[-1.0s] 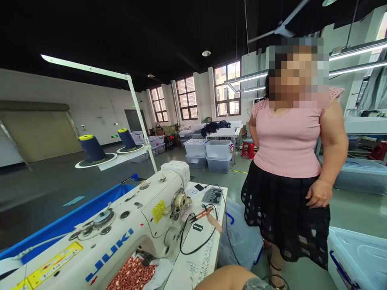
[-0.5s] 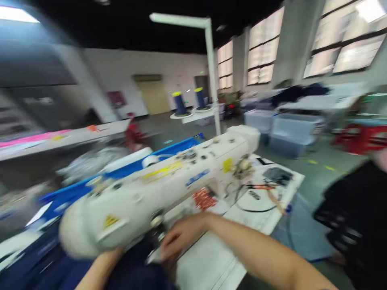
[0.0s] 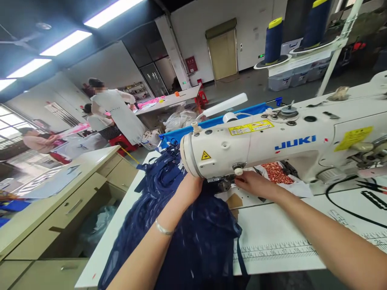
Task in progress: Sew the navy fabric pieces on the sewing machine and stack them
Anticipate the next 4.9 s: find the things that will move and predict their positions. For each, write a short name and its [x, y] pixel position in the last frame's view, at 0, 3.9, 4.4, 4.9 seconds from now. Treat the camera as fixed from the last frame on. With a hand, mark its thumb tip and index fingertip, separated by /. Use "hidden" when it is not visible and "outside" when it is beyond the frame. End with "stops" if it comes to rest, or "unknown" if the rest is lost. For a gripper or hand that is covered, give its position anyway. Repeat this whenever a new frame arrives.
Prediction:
navy fabric piece: [209, 222] [214, 216] [216, 214] [217, 215]
left hand: [204, 180]/[208, 179] [208, 192]/[217, 188] stops
right hand: [234, 181]/[234, 186] [224, 181]/[223, 184] stops

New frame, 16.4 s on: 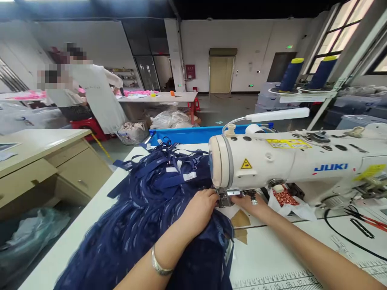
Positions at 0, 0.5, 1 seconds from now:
right hand: [231, 194]/[229, 194] [237, 199]/[227, 198] [234, 199]/[228, 196]

